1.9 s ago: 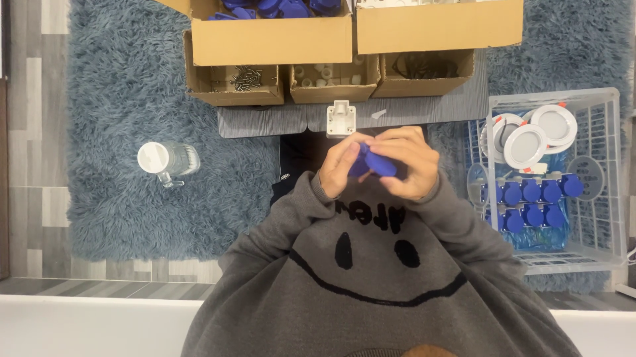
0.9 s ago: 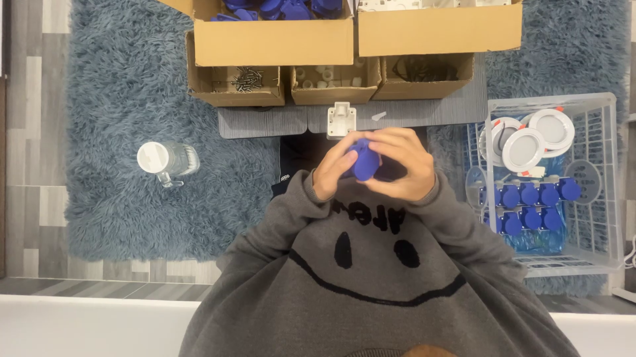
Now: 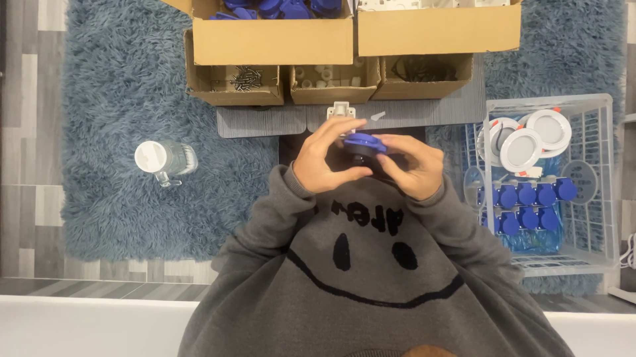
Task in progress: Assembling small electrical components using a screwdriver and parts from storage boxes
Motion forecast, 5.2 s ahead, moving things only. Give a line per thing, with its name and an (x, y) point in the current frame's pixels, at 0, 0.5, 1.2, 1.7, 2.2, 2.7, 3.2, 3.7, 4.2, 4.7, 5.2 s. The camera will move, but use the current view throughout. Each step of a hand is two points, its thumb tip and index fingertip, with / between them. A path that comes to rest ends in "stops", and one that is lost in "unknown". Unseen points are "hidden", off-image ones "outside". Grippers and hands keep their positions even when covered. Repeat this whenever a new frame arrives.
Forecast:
left hand: (373, 173)/(366, 122) (370, 167)/(370, 131) (368, 159)/(369, 125) (363, 155)/(366, 116) (368, 159)/(373, 127) (374, 165)/(372, 126) (370, 158)/(370, 127) (371, 164)/(370, 128) (361, 151)/(366, 127) (365, 163)/(364, 124) (370, 163)/(370, 134)
right hand: (376, 155)/(382, 137) (380, 162)/(383, 128) (384, 159)/(392, 131) (382, 153)/(387, 133) (391, 146)/(391, 135) (383, 151)/(384, 128) (375, 156)/(382, 135) (383, 152)/(382, 124) (375, 156)/(379, 144) (382, 154)/(384, 142) (379, 154)/(386, 138)

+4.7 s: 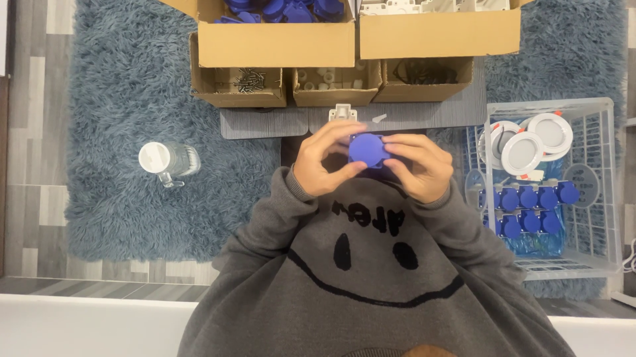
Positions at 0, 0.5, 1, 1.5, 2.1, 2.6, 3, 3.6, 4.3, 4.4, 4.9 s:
blue socket with hinged lid: (368, 151) (368, 153) (359, 145) (355, 141) (357, 144) (356, 144) (355, 143) (336, 106) hidden hidden hidden
left hand: (367, 165)/(365, 127) (371, 165)/(371, 136) (364, 156)/(363, 125) (360, 153)/(359, 123) (363, 155)/(361, 124) (361, 156)/(361, 127) (356, 158)/(358, 127) (340, 122)/(336, 85) (293, 14)/(271, 7) (296, 25)/outside (344, 115)/(347, 89)
right hand: (383, 156)/(385, 144) (380, 156)/(387, 140) (375, 186)/(381, 174) (333, 259)/(315, 256) (349, 267)/(334, 264) (345, 268)/(326, 274) (419, 314)/(327, 298) (459, 334)/(332, 311) (460, 337)/(333, 309) (460, 335)/(335, 308) (452, 329)/(330, 307)

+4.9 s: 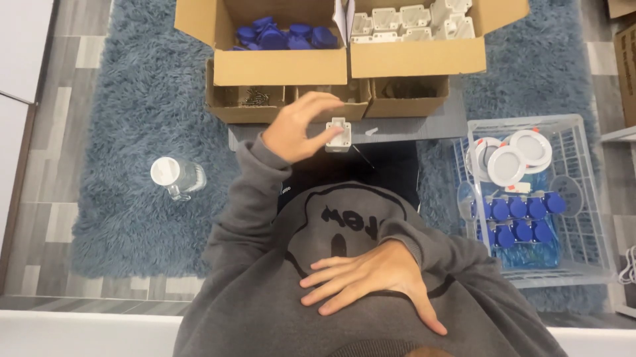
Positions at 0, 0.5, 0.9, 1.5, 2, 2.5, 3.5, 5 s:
small translucent plastic piece: (372, 131) (372, 131) (372, 131) (372, 131) (372, 131) (372, 131) (372, 131) (353, 119)
left hand: (339, 128)/(341, 105) (359, 140)/(357, 121) (354, 145)/(353, 128) (344, 141)/(340, 124) (347, 140)/(329, 108) (358, 144)/(336, 112) (355, 146)/(344, 122) (359, 145)/(346, 121)
right hand: (446, 330)/(326, 309) (375, 275)/(297, 265) (332, 260)/(302, 257) (325, 262)/(312, 258) (347, 229)/(327, 220) (375, 141)/(374, 133) (378, 140)/(378, 130) (366, 135)/(362, 129)

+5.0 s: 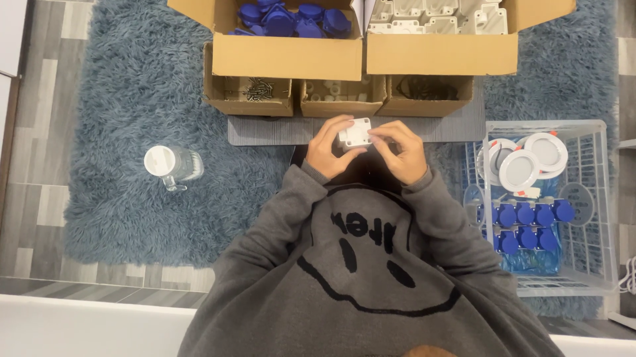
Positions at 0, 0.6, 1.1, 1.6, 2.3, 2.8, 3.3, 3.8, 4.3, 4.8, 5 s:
right hand: (374, 138)/(370, 132) (373, 139)/(368, 133) (372, 142)/(366, 138) (370, 140)/(366, 139) (368, 141)/(363, 141) (369, 143)/(363, 143) (369, 140)/(363, 141) (368, 141)/(363, 141) (368, 142)/(362, 142) (370, 130)/(369, 126) (363, 126)/(359, 123)

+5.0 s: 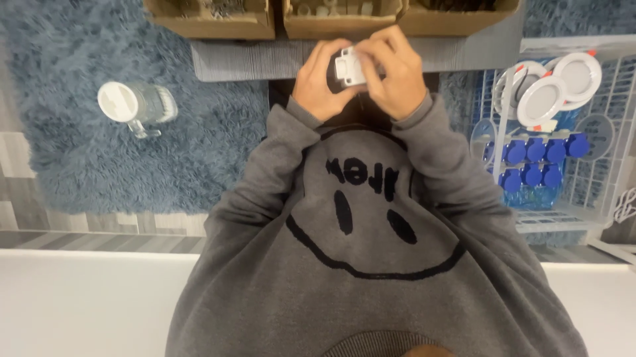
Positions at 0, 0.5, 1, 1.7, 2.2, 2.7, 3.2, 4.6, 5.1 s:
left hand: (362, 84)/(349, 43) (365, 83)/(351, 41) (363, 84)/(351, 40) (363, 84)/(350, 43) (364, 86)/(352, 42) (365, 88)/(363, 41) (371, 92)/(348, 45) (362, 80)/(356, 39) (367, 86)/(354, 48)
right hand: (365, 54)/(359, 49) (361, 51)/(353, 48) (361, 50)/(354, 48) (362, 50)/(354, 48) (364, 49)/(357, 48) (375, 59)/(370, 55) (395, 54)/(391, 49) (361, 52)/(354, 45) (359, 53)/(351, 50)

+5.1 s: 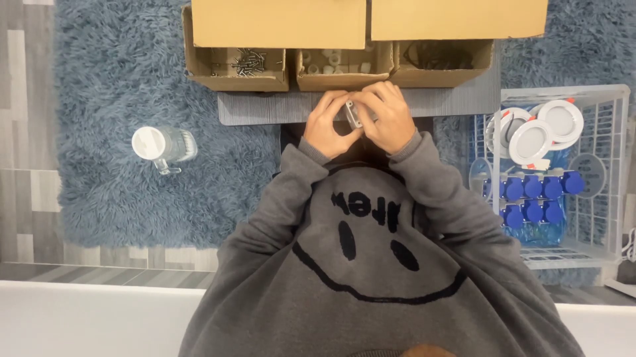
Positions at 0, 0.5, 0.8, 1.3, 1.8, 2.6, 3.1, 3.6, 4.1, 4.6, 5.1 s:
white square socket housing: (352, 115) (352, 115) (353, 115) (353, 116) (354, 117) (354, 117) (363, 117) (365, 118) (364, 114) stops
right hand: (357, 100)/(350, 98) (357, 100)/(352, 98) (360, 102)/(356, 101) (358, 102)/(353, 100) (357, 103)/(353, 102) (359, 103)/(354, 101) (361, 110)/(357, 109) (374, 104)/(371, 101) (366, 103)/(363, 98) stops

